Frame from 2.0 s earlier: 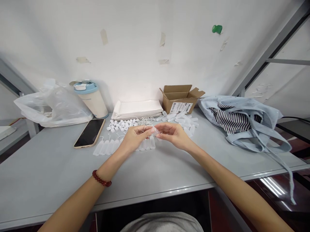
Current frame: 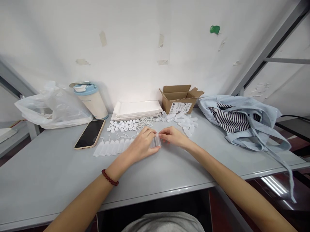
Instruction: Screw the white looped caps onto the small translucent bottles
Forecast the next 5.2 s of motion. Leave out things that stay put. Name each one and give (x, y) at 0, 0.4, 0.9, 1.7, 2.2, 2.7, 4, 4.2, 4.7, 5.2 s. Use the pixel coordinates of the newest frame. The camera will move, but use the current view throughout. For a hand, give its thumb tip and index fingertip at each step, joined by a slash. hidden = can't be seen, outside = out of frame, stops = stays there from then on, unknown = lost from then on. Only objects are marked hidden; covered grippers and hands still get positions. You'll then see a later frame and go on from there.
small translucent bottle: hidden hidden hidden hidden hidden (185, 128) (159, 133) (159, 133) (158, 131) (157, 131)
white looped cap: hidden hidden hidden hidden hidden (138, 127) (151, 128) (151, 128) (153, 126) (151, 123)
left hand: (159, 145)/(159, 139) (158, 146)/(158, 142) (158, 148)/(157, 140) (135, 127)/(140, 127) (134, 131)/(141, 130) (135, 131)/(142, 131) (153, 130)/(151, 126) (153, 130)/(152, 127) (153, 129)/(150, 123) (154, 130)/(149, 125)
right hand: (159, 137)/(158, 139) (160, 140)/(158, 142) (160, 139)/(158, 140) (168, 131)/(165, 132) (181, 128)/(186, 131) (188, 133)/(188, 132) (156, 135)/(156, 132) (156, 135)/(155, 131) (156, 135)/(154, 126) (156, 134)/(154, 129)

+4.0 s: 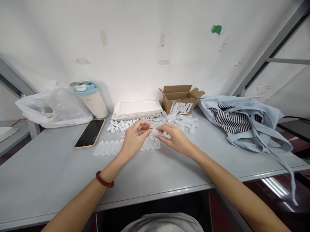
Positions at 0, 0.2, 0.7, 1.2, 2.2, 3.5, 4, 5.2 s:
small translucent bottle: (159, 133) (159, 133) (158, 131) (157, 131) (159, 130) (162, 141) stops
white looped cap: (151, 128) (152, 128) (153, 126) (152, 123) (158, 120) hidden hidden (161, 134)
left hand: (153, 130)/(151, 127) (153, 130)/(153, 127) (154, 129)/(151, 123) (155, 130)/(150, 125) (161, 137)/(161, 124) (164, 146)/(164, 140) (163, 146)/(164, 140) (163, 149)/(163, 135)
right hand: (157, 136)/(156, 132) (157, 136)/(156, 132) (156, 135)/(154, 126) (157, 134)/(154, 129) (160, 128)/(154, 126) (165, 139)/(166, 144) (165, 139)/(167, 144) (165, 150)/(160, 133)

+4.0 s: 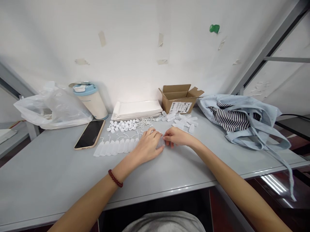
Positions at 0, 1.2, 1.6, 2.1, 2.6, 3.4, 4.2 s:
left hand: (163, 146)/(163, 139) (163, 148)/(163, 134) (163, 148)/(162, 131) (162, 148)/(162, 130) (162, 148)/(161, 129) (146, 129)/(148, 125) (155, 128)/(154, 134)
right hand: (165, 139)/(167, 144) (165, 150)/(160, 133) (164, 151)/(160, 134) (164, 148)/(159, 135) (163, 150)/(159, 136) (164, 145)/(161, 131) (178, 128)/(178, 128)

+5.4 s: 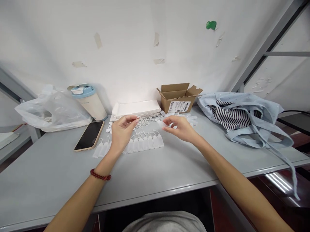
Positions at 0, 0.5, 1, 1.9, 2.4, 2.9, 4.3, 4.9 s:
small translucent bottle: (162, 124) (153, 131) (154, 130) (156, 129) (157, 132) (163, 137) (163, 141) (164, 141)
white looped cap: (139, 119) (150, 127) (152, 126) (156, 124) (158, 124) (163, 129) (163, 133) (163, 132)
left hand: (140, 120)/(138, 118) (150, 128)/(151, 128) (153, 130)/(155, 131) (153, 135)/(159, 127) (162, 142)/(162, 126) (166, 142)/(167, 130) (167, 146)/(165, 138) (136, 137)/(139, 137)
right hand: (163, 128)/(163, 127) (157, 135)/(155, 132) (157, 134)/(153, 125) (158, 132)/(160, 127) (158, 132)/(161, 128) (162, 132)/(165, 132) (166, 137)/(166, 141) (167, 137)/(167, 141)

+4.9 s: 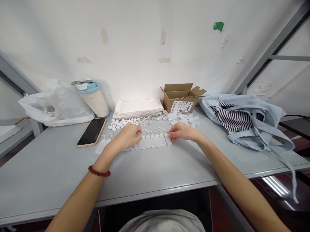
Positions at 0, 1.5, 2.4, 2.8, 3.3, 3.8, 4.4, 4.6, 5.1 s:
small translucent bottle: hidden hidden (175, 124) (171, 125) (160, 130) (159, 129) (160, 128) (161, 129) (162, 132)
white looped cap: hidden (141, 128) (154, 131) (155, 130) (156, 127) (157, 126) (158, 123) (160, 120) (161, 123)
left hand: (138, 135)/(141, 135) (139, 129)/(140, 133) (152, 133)/(154, 135) (153, 133)/(155, 134) (156, 129)/(156, 127) (156, 131)/(159, 126) (155, 132)/(161, 126) (156, 132)/(158, 123) (163, 137)/(165, 125)
right hand: (170, 136)/(169, 140) (168, 148)/(163, 135) (177, 125)/(175, 123) (171, 127)/(170, 124) (160, 133)/(158, 128) (159, 132)/(155, 125) (159, 130)/(157, 126) (161, 128)/(158, 125) (163, 129)/(156, 127)

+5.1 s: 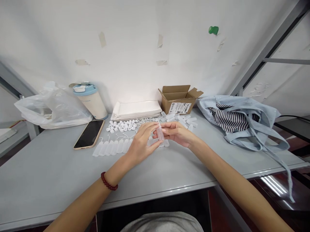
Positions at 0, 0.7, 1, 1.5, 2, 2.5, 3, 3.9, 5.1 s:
small translucent bottle: (160, 133) (165, 138) (172, 138) stops
white looped cap: (159, 124) (164, 131) hidden hidden hidden hidden hidden hidden hidden
left hand: (161, 139)/(162, 127) (169, 142)/(169, 132) (174, 144)/(173, 137) (171, 144)/(170, 138) stops
right hand: (161, 130)/(154, 128) (166, 133)/(165, 134) (173, 136)/(173, 138) (172, 138)/(174, 141) (171, 137)/(172, 140) stops

